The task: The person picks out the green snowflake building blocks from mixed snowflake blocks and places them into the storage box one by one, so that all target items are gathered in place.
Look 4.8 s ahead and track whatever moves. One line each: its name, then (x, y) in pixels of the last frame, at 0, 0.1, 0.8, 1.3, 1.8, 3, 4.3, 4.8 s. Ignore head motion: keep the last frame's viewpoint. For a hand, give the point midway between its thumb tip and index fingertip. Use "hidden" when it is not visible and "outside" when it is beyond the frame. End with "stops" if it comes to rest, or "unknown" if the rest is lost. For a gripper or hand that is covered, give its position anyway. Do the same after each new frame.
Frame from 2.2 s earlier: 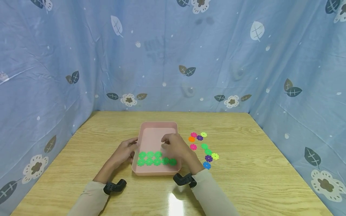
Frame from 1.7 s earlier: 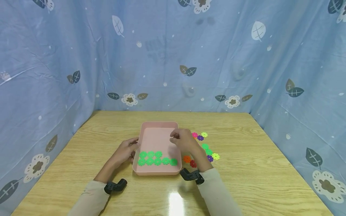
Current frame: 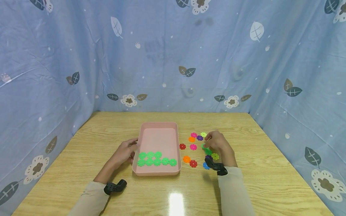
green snowflake block: (204, 146) (204, 146) (204, 146) (204, 145) (203, 144) (194, 134) (170, 143) (168, 149)
right hand: (206, 145) (206, 146) (206, 148) (206, 148) (205, 145) (196, 133) (171, 143) (168, 147)

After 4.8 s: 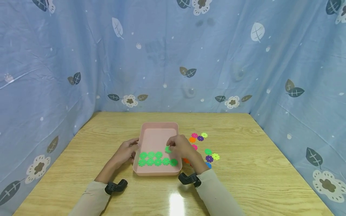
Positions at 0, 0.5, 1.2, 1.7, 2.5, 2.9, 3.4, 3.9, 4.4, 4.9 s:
right hand: (169, 148) (169, 151) (169, 153) (168, 152) (175, 142) (184, 142) (196, 140) (205, 149) (209, 153) (209, 151)

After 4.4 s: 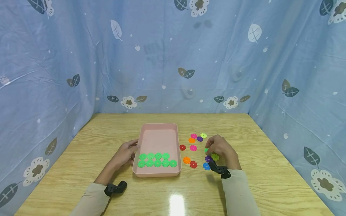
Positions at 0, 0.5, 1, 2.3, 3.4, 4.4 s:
green snowflake block: (207, 151) (207, 150) (207, 149) (197, 138) (177, 144) (174, 154)
right hand: (208, 153) (208, 151) (208, 150) (199, 138) (179, 143) (174, 152)

